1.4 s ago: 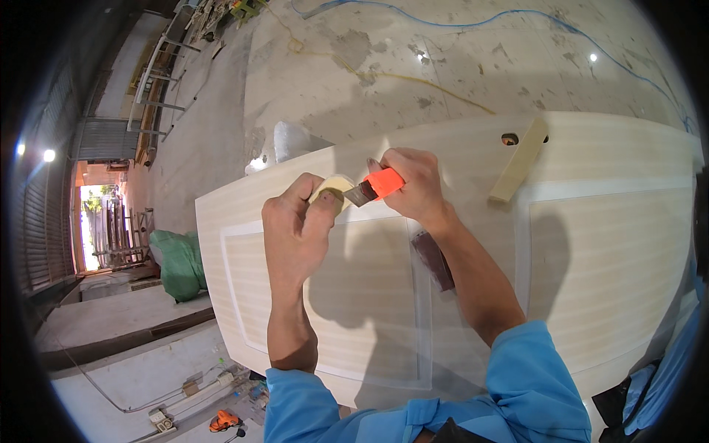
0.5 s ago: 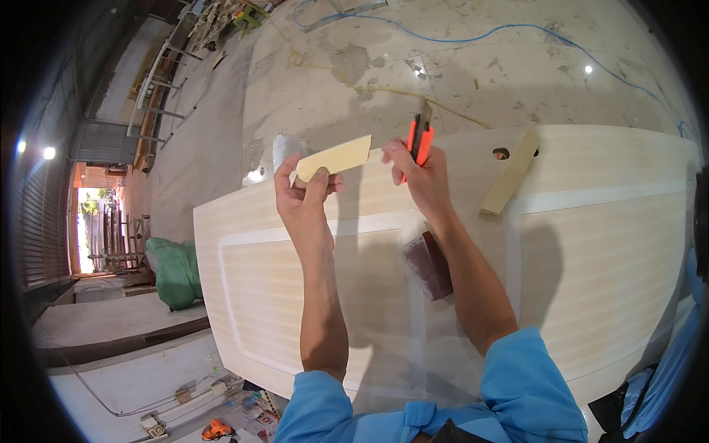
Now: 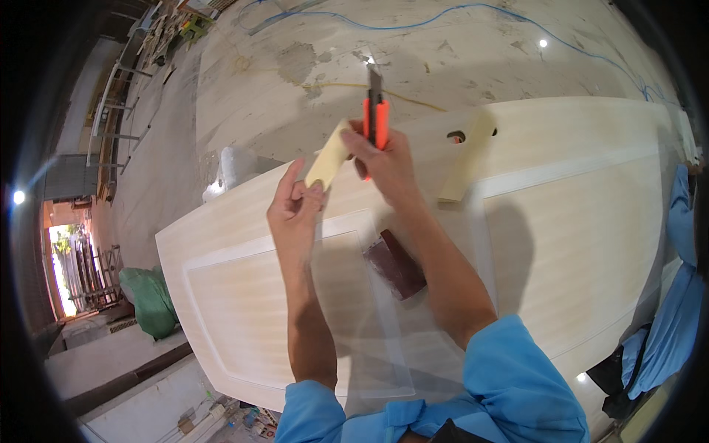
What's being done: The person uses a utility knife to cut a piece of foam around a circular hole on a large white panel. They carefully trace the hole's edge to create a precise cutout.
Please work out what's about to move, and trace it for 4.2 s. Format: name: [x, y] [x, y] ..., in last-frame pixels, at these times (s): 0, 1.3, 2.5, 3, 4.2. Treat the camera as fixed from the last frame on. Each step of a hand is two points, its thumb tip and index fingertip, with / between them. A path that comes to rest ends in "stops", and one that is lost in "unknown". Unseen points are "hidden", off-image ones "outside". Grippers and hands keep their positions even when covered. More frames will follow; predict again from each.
orange utility knife: [374, 120] [547, 136] [533, 130] [532, 129] [548, 130]
short foam piece with rounded end: [329, 157] [463, 127] [472, 126] [473, 127] [482, 125]
left hand: [315, 182]/[307, 167] [443, 149]/[433, 123] [432, 135]/[445, 121] [442, 139]/[448, 121] [449, 137]/[457, 117]
right hand: [343, 131]/[341, 130] [536, 112]/[530, 116] [526, 106]/[521, 111] [528, 106]/[520, 109] [547, 106]/[539, 103]

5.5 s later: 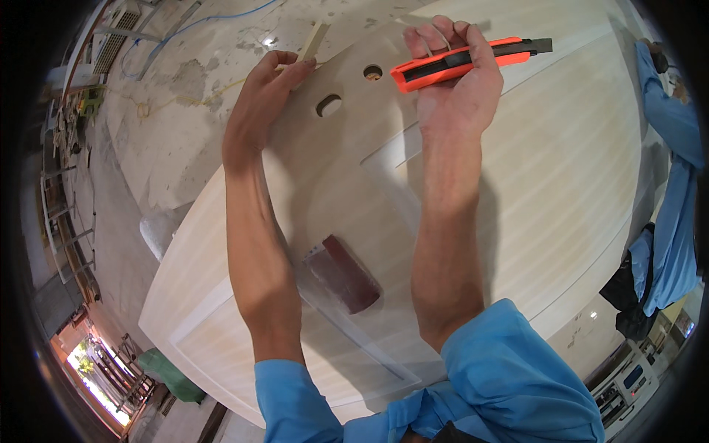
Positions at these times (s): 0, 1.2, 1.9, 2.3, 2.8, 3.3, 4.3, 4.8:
short foam piece with rounded end: [312, 44] [277, 94] [290, 104] [305, 101] [319, 108] [318, 110] [316, 104] [319, 102]
left hand: [313, 60]/[305, 64] [282, 105]/[272, 72] [301, 118]/[278, 98] [309, 121]/[289, 96] [326, 127]/[303, 103] [320, 124]/[301, 105] [320, 118]/[307, 96] [320, 117]/[308, 99]
right hand: [475, 34]/[456, 28] [466, 31]/[448, 31] [454, 33]/[443, 37] [466, 28]/[452, 31] [478, 30]/[461, 31] [475, 30]/[462, 32] stops

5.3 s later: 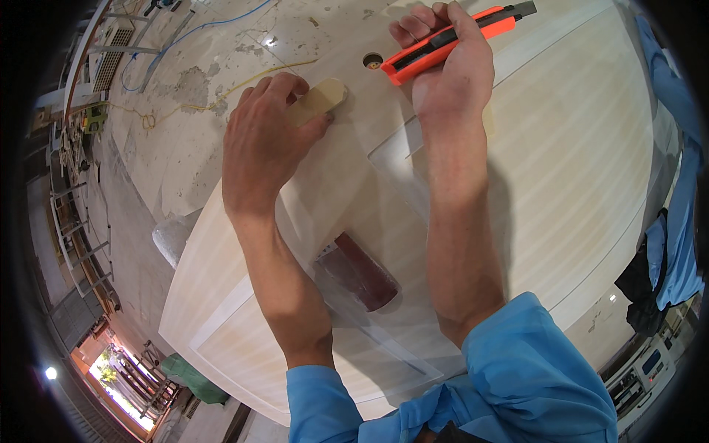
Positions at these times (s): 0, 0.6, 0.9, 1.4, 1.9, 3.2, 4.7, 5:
orange utility knife: [454, 40] [458, 38] [460, 37] [461, 35] [464, 35] [477, 27] [483, 19] [484, 18]
short foam piece with rounded end: [315, 102] [312, 99] [317, 98] [316, 100] [318, 96] [328, 83] [333, 74] [336, 72]
left hand: [318, 118]/[300, 98] [314, 114]/[295, 88] [320, 115]/[301, 89] [316, 116]/[303, 94] [315, 113]/[302, 89] [328, 99]/[313, 72] [335, 89]/[320, 62] [336, 88]/[323, 62]
right hand: [460, 8]/[445, 11] [463, 6]/[448, 10] [465, 7]/[448, 9] [466, 6]/[450, 8] [469, 4]/[450, 4] outside outside outside

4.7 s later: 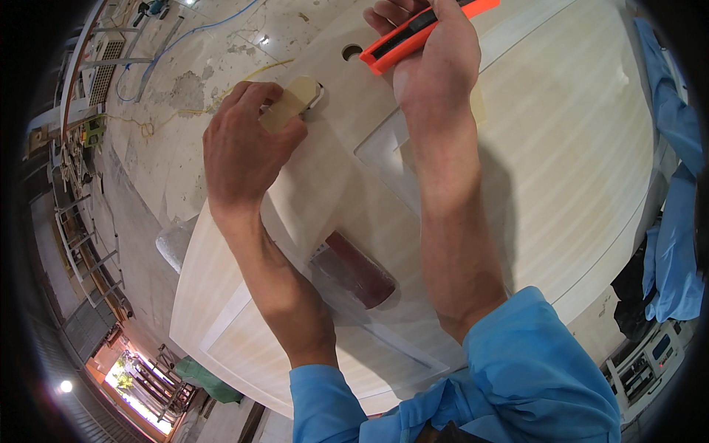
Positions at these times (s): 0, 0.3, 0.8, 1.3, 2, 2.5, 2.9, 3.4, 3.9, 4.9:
orange utility knife: [433, 23] [436, 22] [432, 20] [416, 19] [411, 55] [410, 84] [403, 89] [395, 87] [395, 89] [398, 84]
short foam piece with rounded end: [288, 104] [291, 102] [289, 102] [290, 93] [295, 114] [302, 139] [301, 139] stops
left hand: [290, 120]/[275, 93] [291, 119]/[278, 92] [292, 120]/[279, 91] [292, 106]/[279, 77] [294, 131]/[280, 105] [303, 153]/[286, 124] [302, 153]/[287, 124] stops
right hand: outside outside outside outside outside/[418, 2] [450, 25]/[418, 29] [446, 28]/[414, 31] [437, 25]/[408, 27] stops

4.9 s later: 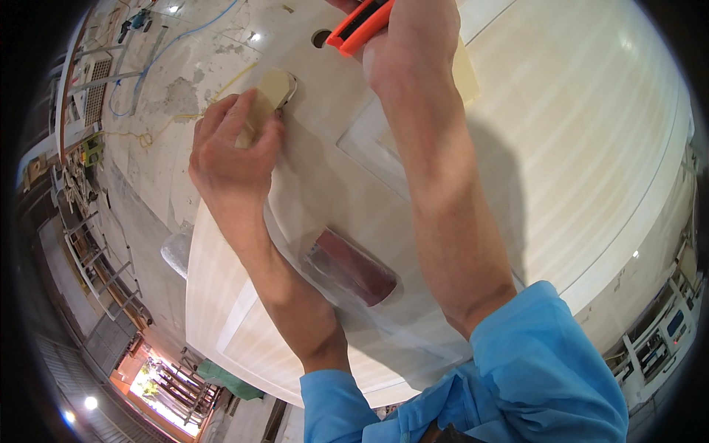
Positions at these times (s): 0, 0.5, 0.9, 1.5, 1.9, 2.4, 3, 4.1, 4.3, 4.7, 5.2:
orange utility knife: [369, 19] outside outside outside outside outside outside [333, 130] [324, 128] stops
short foam piece with rounded end: [265, 103] [270, 106] [280, 121] [286, 121] [304, 113] [293, 113] [301, 117] [292, 109] stops
left hand: [266, 119]/[249, 89] [271, 126]/[253, 95] [281, 145]/[262, 110] [283, 149]/[269, 108] [297, 147]/[281, 107] [289, 145]/[272, 106] [303, 145]/[278, 109] [304, 124]/[271, 104] [305, 127]/[272, 106] [305, 130]/[272, 108] [306, 132]/[272, 108]
right hand: outside outside outside outside outside outside outside [372, 169]/[350, 95] [364, 164]/[338, 93] [368, 168]/[335, 101] [370, 171]/[333, 106]

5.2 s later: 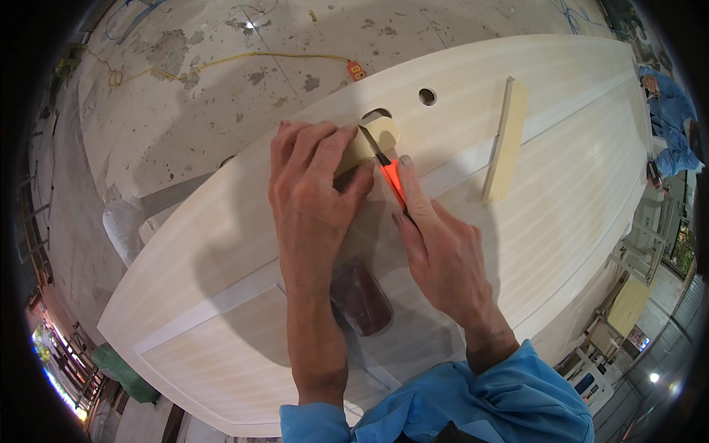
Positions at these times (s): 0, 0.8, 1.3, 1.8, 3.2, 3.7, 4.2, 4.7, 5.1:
orange utility knife: [393, 179] [391, 185] [425, 222] [466, 144] [474, 144] [474, 144] [472, 115] [369, 154] [359, 158]
short foam piece with rounded end: [362, 144] [362, 142] [358, 143] [337, 136] [340, 170] [268, 148] [340, 135] [339, 128] [337, 125]
left hand: [359, 167]/[349, 132] [342, 172]/[343, 137] [342, 170]/[340, 134] [333, 160]/[313, 124] [332, 161]/[317, 129] [308, 138]/[291, 124] [340, 151]/[317, 126] [329, 161]/[303, 130] [325, 160]/[301, 132]
right hand: [403, 222]/[404, 160] [403, 232]/[402, 166] [426, 258]/[429, 203] [451, 174]/[470, 135] [371, 181]/[353, 162] [439, 142]/[452, 117] [463, 124]/[466, 95] [394, 195]/[375, 127] [395, 199]/[361, 144]

